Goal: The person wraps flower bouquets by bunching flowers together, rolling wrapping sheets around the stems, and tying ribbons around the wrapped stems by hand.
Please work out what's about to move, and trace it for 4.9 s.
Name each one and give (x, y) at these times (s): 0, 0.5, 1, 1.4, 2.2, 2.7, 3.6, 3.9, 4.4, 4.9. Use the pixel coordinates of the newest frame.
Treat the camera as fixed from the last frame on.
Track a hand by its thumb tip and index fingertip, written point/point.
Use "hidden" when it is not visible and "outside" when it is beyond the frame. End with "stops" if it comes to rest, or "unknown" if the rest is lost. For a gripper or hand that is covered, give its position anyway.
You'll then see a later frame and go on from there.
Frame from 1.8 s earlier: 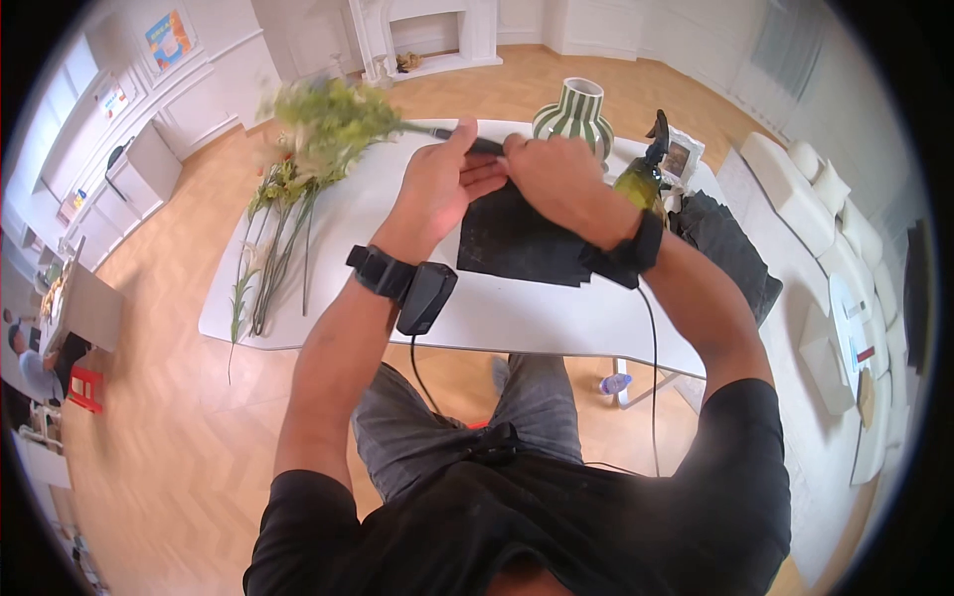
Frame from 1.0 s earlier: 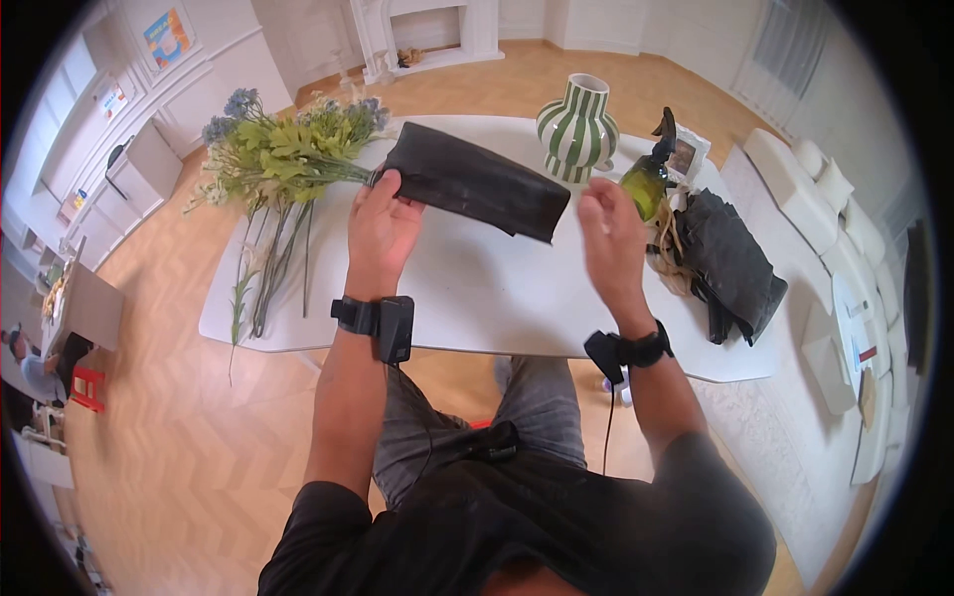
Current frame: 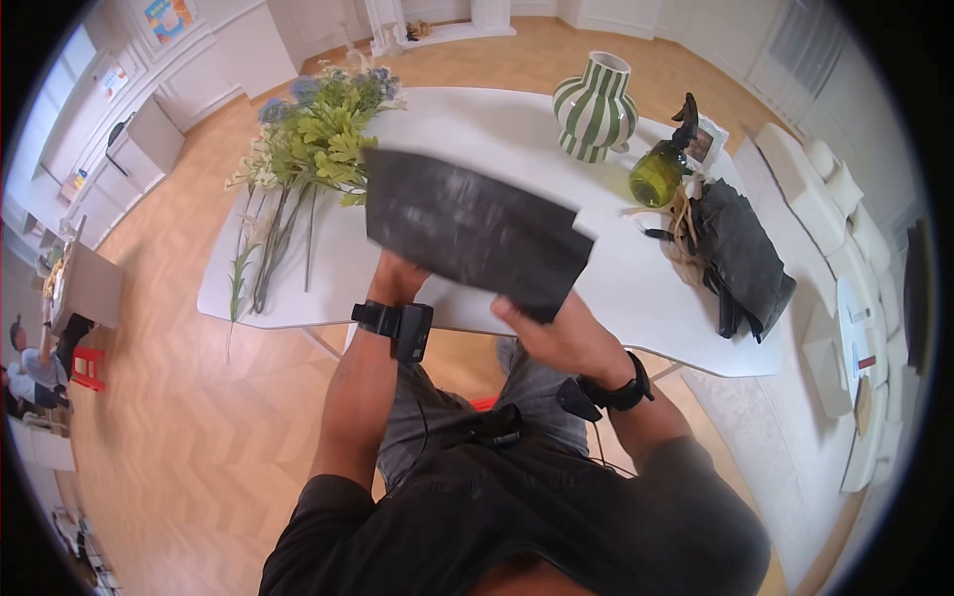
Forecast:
bouquet of blue and white flowers with green leaves: (340, 156) (321, 155) (321, 189) (323, 173) (325, 160) (321, 177) (327, 208) (306, 206) (300, 254) (302, 216)
black wrapping sheet: (474, 226) (443, 304) (500, 295) (505, 287) (575, 141) (528, 153) (515, 200) (488, 195) (468, 201) (479, 191)
left hand: (445, 221)/(454, 204) (412, 185)/(428, 174) (456, 199)/(470, 189) (449, 184)/(456, 167) (452, 191)/(460, 186) (452, 200)/(461, 182) (460, 232)/(467, 211) (456, 220)/(456, 197) (433, 249)/(436, 244) (440, 222)/(436, 201)
right hand: (501, 307)/(491, 284) (556, 298)/(542, 286) (563, 236)/(548, 239) (565, 231)/(553, 224) (687, 195)/(635, 169) (567, 238)/(564, 231) (524, 271)/(520, 251) (522, 249)/(515, 230) (504, 257)/(496, 242) (513, 243)/(507, 227)

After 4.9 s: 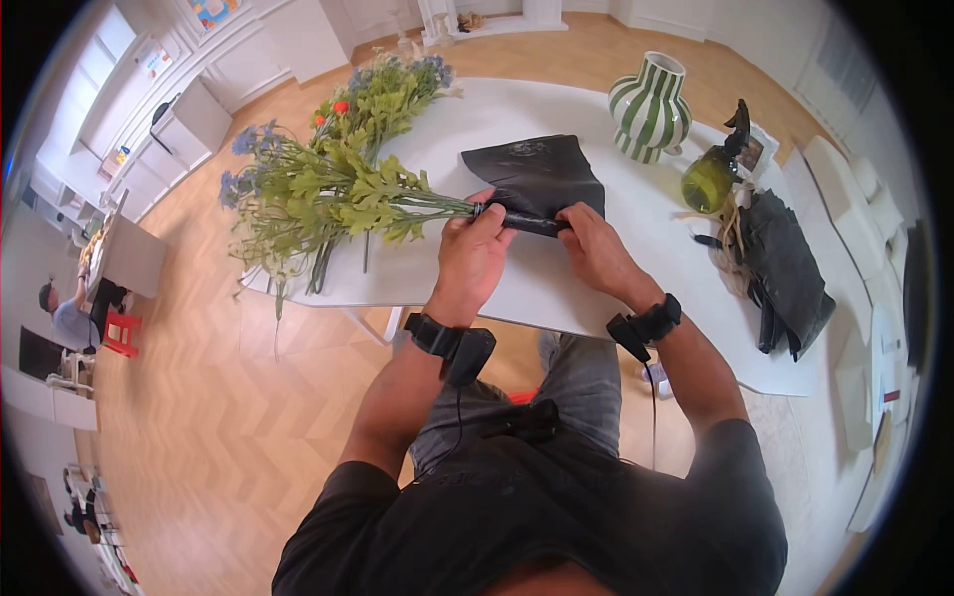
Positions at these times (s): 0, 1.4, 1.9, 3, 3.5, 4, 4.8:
bouquet of blue and white flowers with green leaves: (358, 194) (380, 231) (384, 235) (391, 236) (387, 237) (392, 239) (403, 220)
black wrapping sheet: (537, 182) (549, 176) (554, 176) (556, 181) (569, 194) (566, 160) (584, 189)
left hand: (497, 209)/(494, 188) (483, 226)/(483, 213) (478, 243)/(485, 223) (482, 245)/(490, 229) (483, 251)/(495, 233) (492, 258)/(499, 242) (499, 253)/(508, 243)
right hand: (567, 236)/(562, 219) (564, 240)/(560, 229) (563, 242)/(560, 231) (612, 165)/(624, 180) (605, 164)/(594, 175) (611, 148)/(605, 153) (619, 169)/(623, 179)

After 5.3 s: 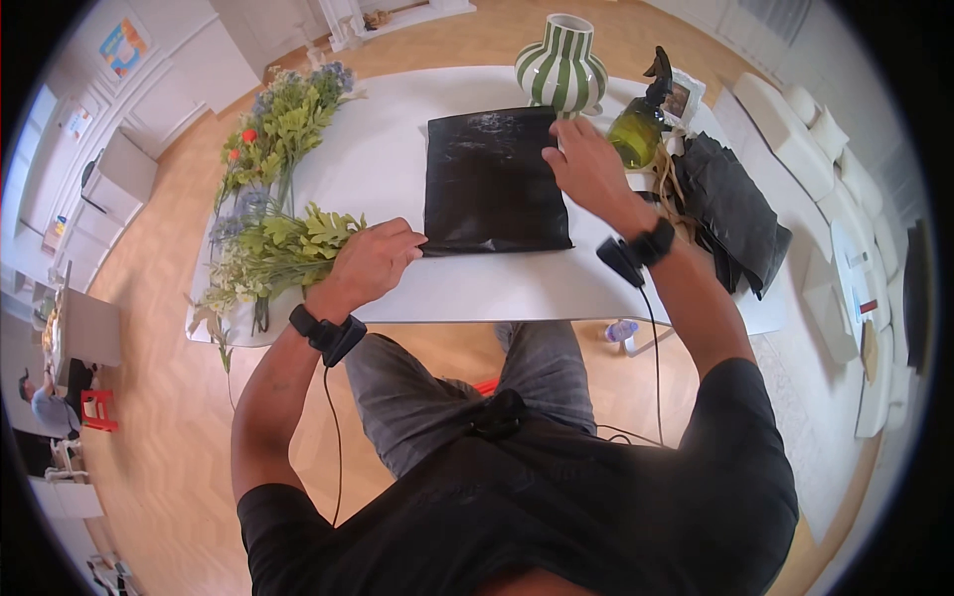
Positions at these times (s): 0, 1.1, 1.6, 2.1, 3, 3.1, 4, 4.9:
bouquet of blue and white flowers with green leaves: (310, 247) (254, 219) (314, 216) (332, 227) (255, 145) (265, 132) (280, 140) (278, 112)
black wrapping sheet: (495, 182) (465, 158) (494, 170) (525, 171) (506, 152) (512, 141) (526, 156) (546, 135)
left hand: (415, 254)/(421, 244) (400, 175)/(401, 181) (410, 149)/(403, 169) (433, 140)/(422, 168) (418, 104)/(415, 105) (419, 106)/(418, 112) (438, 115)/(449, 109) (437, 96)/(447, 73)
right hand: (549, 149)/(564, 140) (499, 169)/(517, 160) (487, 142)/(522, 122) (495, 137)/(530, 114) (468, 98)/(506, 88) (470, 97)/(508, 84) (478, 110)/(519, 95) (473, 89)/(520, 81)

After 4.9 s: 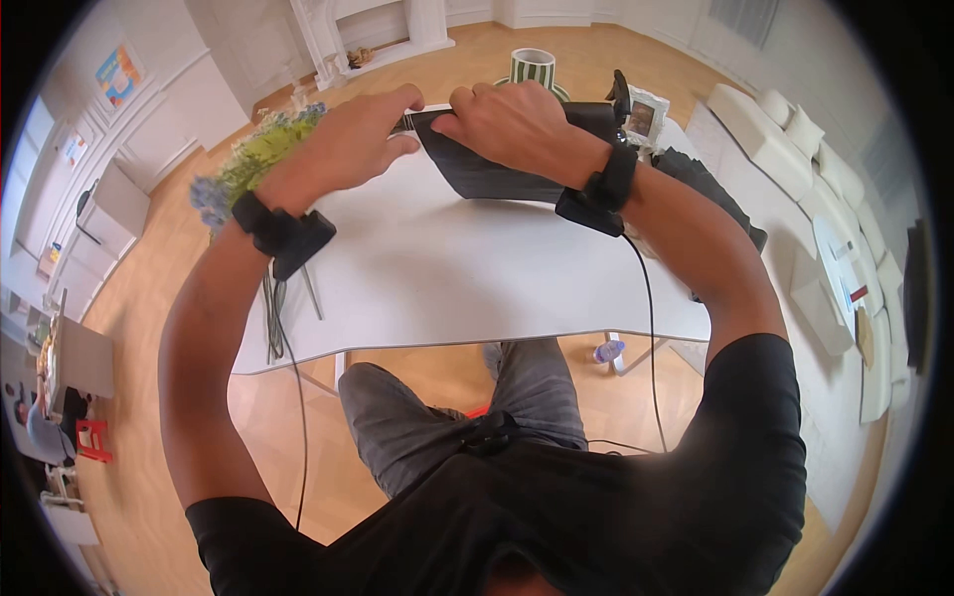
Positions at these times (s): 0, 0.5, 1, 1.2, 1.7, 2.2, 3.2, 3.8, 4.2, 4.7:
bouquet of blue and white flowers with green leaves: (271, 152) (270, 166) (338, 205) (346, 203) (335, 226) (335, 221) (329, 217) (275, 205) (324, 226) (345, 225)
black wrapping sheet: (507, 164) (520, 158) (553, 158) (563, 137) (534, 95) (533, 158) (497, 154) (525, 208) (521, 200) (548, 113)
left hand: (408, 136)/(417, 114) (413, 108)/(419, 93) (434, 125)/(442, 130) (445, 115)/(452, 119) (423, 117)/(426, 117) (419, 128)/(427, 132) (438, 157)/(420, 179) (434, 170)/(435, 174) (435, 171)/(438, 173) (439, 142)/(438, 144)
right hand: (439, 127)/(481, 117) (447, 104)/(491, 87) (462, 124)/(496, 100) (457, 114)/(495, 87) (597, 17)/(619, 10) (575, 80)/(570, 88) (485, 157)/(512, 138) (486, 164)/(519, 156) (489, 165)/(511, 147) (458, 167)/(489, 143)

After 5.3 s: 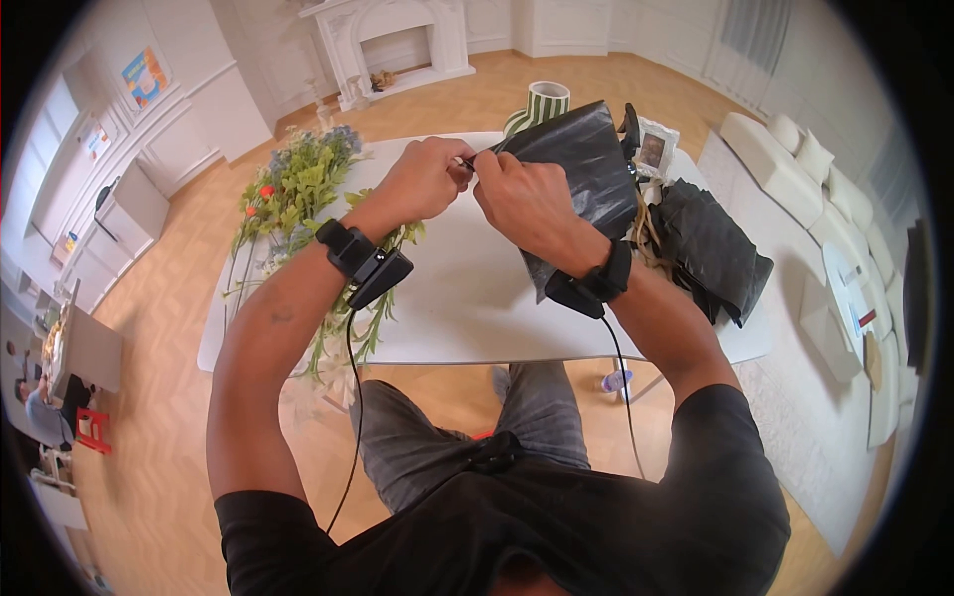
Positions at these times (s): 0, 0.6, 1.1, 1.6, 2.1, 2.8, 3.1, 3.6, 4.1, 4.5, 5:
bouquet of blue and white flowers with green leaves: (380, 253) (390, 255) (385, 259) (373, 252) (349, 212) (440, 283) (456, 293) (420, 272) (450, 288) (420, 259) (440, 251)
black wrapping sheet: (578, 176) (566, 159) (563, 157) (566, 144) (548, 153) (575, 89) (532, 75) (560, 74) (536, 77) (564, 72) (565, 46)
left hand: (451, 175)/(471, 167) (477, 169)/(479, 173) (474, 169)/(476, 177) (473, 164)/(471, 177) (493, 189)/(489, 177) (531, 184)/(524, 201) (543, 174)/(539, 197) (522, 184)/(509, 173) (540, 181)/(539, 201) (525, 175)/(510, 186) (546, 154)/(545, 178)
right hand: (487, 185)/(491, 175) (490, 193)/(491, 186) (485, 187)/(489, 187) (477, 181)/(483, 178) (566, 127)/(548, 135) (615, 94)/(566, 78) (603, 76)/(559, 67) (592, 83)/(586, 85) (578, 81)/(563, 78) (589, 80)/(581, 85) (610, 45)/(591, 27)

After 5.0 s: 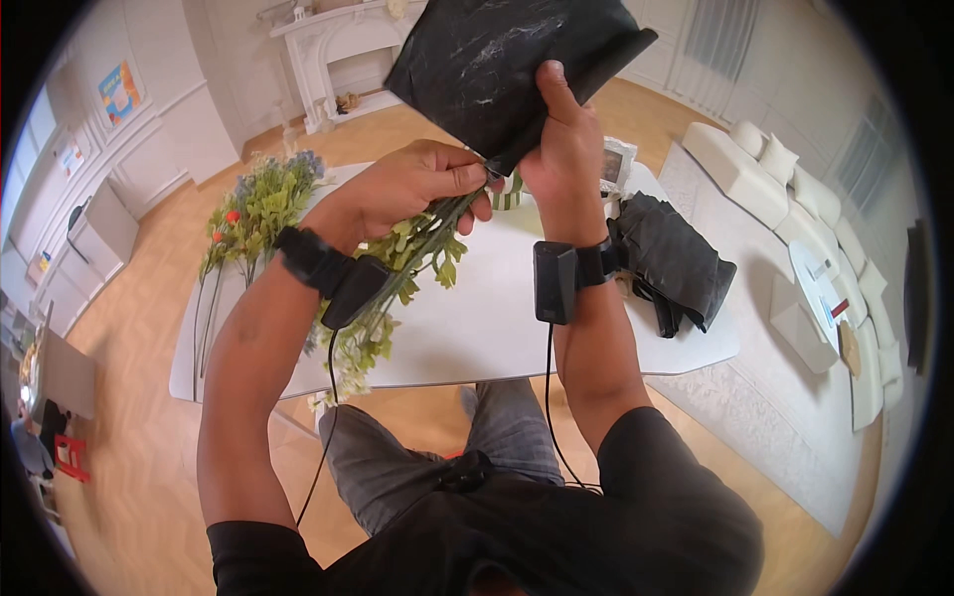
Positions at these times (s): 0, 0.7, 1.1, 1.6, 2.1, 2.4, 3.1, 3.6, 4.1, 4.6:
bouquet of blue and white flowers with green leaves: (391, 276) (422, 310) (376, 262) (425, 297) (360, 225) (430, 279) (402, 284) (444, 312) (418, 286) (404, 268)
black wrapping sheet: (510, 67) (585, 93) (543, 57) (581, 89) (595, 56) (597, 62) (584, 46) (572, 70) (571, 66) (588, 50)
left hand: (491, 175)/(492, 199) (498, 196)/(502, 225) (494, 181)/(480, 168) (508, 183)/(517, 206) (500, 154)/(496, 141) (526, 152)/(525, 174) (509, 152)/(496, 153) (522, 169)/(536, 187) (526, 167)/(516, 168) (511, 155)/(503, 174)
right hand: (554, 64)/(537, 47) (584, 78)/(542, 60) (562, 66)/(554, 56) (591, 62)/(551, 59) (581, 61)/(577, 50) (621, 44)/(597, 35) (598, 34)/(586, 29) (588, 25)/(551, 35) (555, 47)/(542, 53) (578, 29)/(559, 37)

